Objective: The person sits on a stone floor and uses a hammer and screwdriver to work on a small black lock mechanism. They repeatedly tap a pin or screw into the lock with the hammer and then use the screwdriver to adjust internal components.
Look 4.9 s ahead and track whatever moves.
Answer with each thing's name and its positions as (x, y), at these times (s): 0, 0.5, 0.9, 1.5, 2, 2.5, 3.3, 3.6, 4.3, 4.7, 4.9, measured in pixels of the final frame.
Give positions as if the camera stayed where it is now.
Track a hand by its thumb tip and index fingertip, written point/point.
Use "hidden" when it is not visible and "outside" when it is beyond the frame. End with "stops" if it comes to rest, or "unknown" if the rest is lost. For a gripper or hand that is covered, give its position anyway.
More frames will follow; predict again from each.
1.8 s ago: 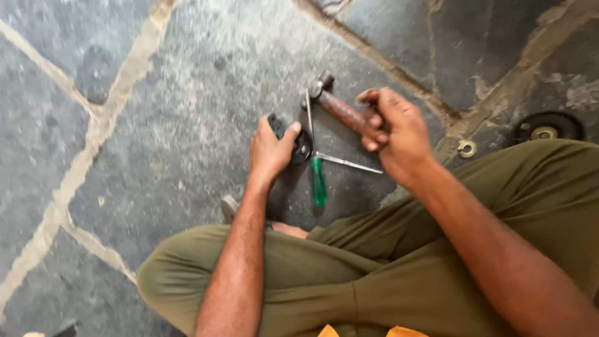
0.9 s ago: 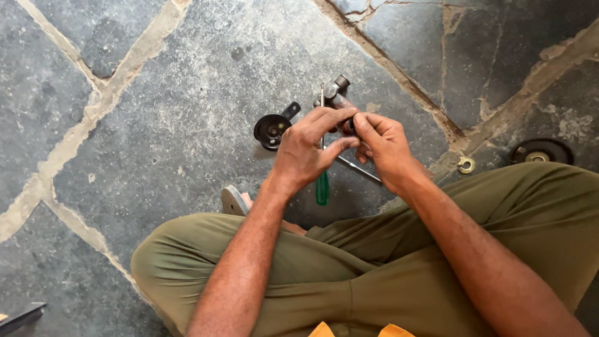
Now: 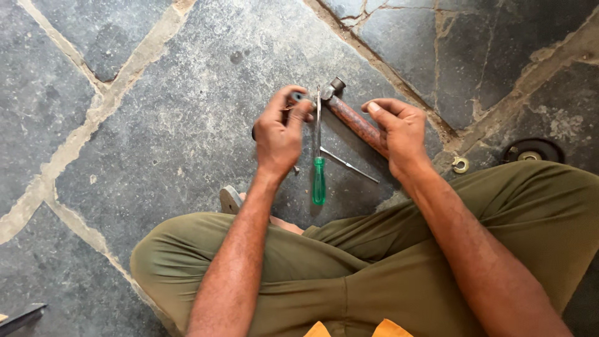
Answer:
green-handled screwdriver: (319, 161) (319, 161) (319, 161) (319, 161) (319, 161) (408, 124) (398, 118) (394, 120) (390, 130) (396, 128) (399, 125)
left hand: (305, 100)/(303, 91) (308, 103)/(307, 98) (298, 93)/(301, 99) (341, 130)/(352, 125) (291, 112)/(296, 113) (319, 129)/(319, 126) (332, 139)/(324, 141) stops
right hand: (373, 106)/(368, 108) (362, 110)/(373, 86) (358, 131)/(348, 128) (355, 139)/(350, 134) (347, 142)/(320, 125) (383, 115)/(374, 102) (357, 127)/(362, 126) (353, 129)/(359, 128) (352, 133)/(360, 134) (358, 133)/(365, 134) (360, 131)/(368, 132)

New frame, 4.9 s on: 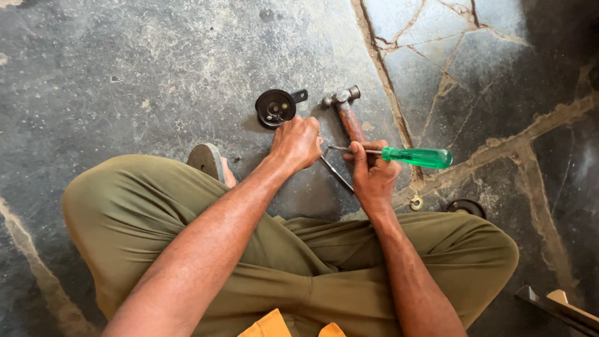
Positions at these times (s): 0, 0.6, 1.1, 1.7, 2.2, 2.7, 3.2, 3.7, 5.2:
green-handled screwdriver: (393, 154) (395, 156) (394, 156) (412, 159) (391, 154) (395, 158) (418, 150) (340, 141) (340, 141)
left hand: (319, 141)/(310, 138) (322, 143)/(314, 140) (320, 142)/(312, 140) (316, 138)/(309, 134) (316, 138)/(307, 134) (317, 139)/(308, 133) (320, 138)/(315, 137) (340, 137)/(335, 134) (348, 151)/(348, 146)
right hand: (354, 144)/(359, 148) (358, 144)/(362, 149) (357, 146)/(361, 149) (374, 146)/(376, 150) (353, 144)/(359, 147) (357, 148)/(363, 151) (380, 147)/(377, 156) (345, 155)/(356, 146) (357, 151)/(357, 150)

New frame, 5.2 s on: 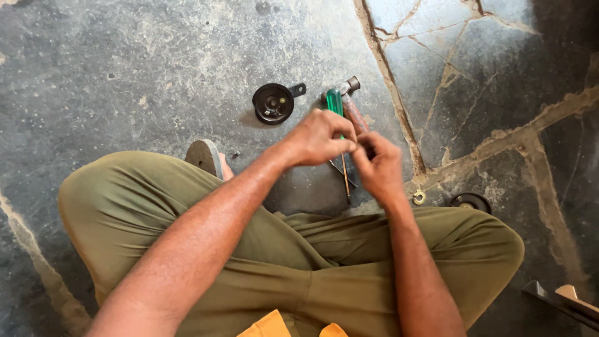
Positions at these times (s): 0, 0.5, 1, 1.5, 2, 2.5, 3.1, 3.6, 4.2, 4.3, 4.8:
green-handled screwdriver: (336, 110) (336, 110) (336, 110) (336, 110) (336, 110) (468, 117) (447, 123) (409, 127) (409, 119) (409, 117) (419, 118)
left hand: (347, 144)/(348, 139) (337, 112)/(334, 111) (345, 120)/(343, 119) (329, 107)/(327, 105) (317, 116)/(308, 114) (316, 125)/(314, 118) (307, 125)/(301, 125) (313, 121)/(305, 119) (311, 129)/(303, 126) stops
right hand: (357, 144)/(357, 143) (366, 148)/(364, 151) (355, 135)/(360, 126) (385, 133)/(384, 133) (345, 156)/(352, 149) (378, 124)/(391, 125) (367, 128)/(384, 124) (349, 135)/(364, 130) (345, 122)/(362, 122) stops

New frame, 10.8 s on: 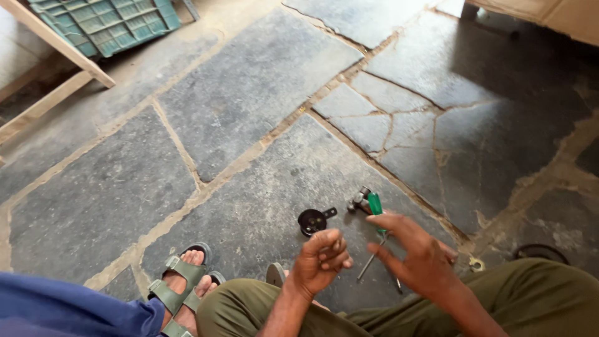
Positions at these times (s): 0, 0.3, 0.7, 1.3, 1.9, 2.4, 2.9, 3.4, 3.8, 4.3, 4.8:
left hand: (331, 233)/(323, 249) (352, 241)/(344, 255) (360, 237)/(362, 244) (343, 225)/(345, 230) (362, 240)/(362, 245) (339, 226)/(339, 231) (362, 237)/(359, 241) (354, 231)/(351, 236) (353, 230)/(352, 234) (360, 233)/(358, 238) (367, 240)/(364, 243)
right hand: (375, 249)/(378, 221) (368, 251)/(366, 236) (381, 235)/(382, 229) (431, 204)/(424, 215) (382, 235)/(383, 226) (444, 207)/(443, 206) (383, 229)/(383, 216) (421, 219)/(420, 213) (403, 224)/(401, 222) (401, 218)/(391, 222) (381, 235)/(382, 228)

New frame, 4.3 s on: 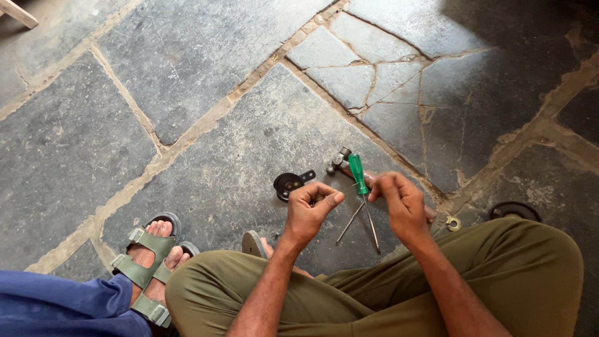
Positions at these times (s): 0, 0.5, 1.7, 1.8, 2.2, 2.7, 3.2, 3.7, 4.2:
small black spool of thin wire: hidden hidden hidden hidden hidden (321, 200) (330, 191) (312, 185) (302, 173)
left hand: (339, 195)/(337, 199) (346, 202)/(343, 204) (335, 189)/(335, 194) (336, 190)/(336, 194) (337, 191)/(342, 196) (324, 187)/(332, 172) (344, 197)/(344, 183) (322, 177)/(328, 175) (297, 174)/(306, 172)
right hand: (382, 178)/(371, 182) (362, 196)/(362, 189) (344, 206)/(360, 168) (343, 206)/(359, 169) (345, 204)/(353, 177) (375, 181)/(377, 181) (443, 162)/(440, 161) (452, 162)/(449, 167) (488, 159)/(483, 163)

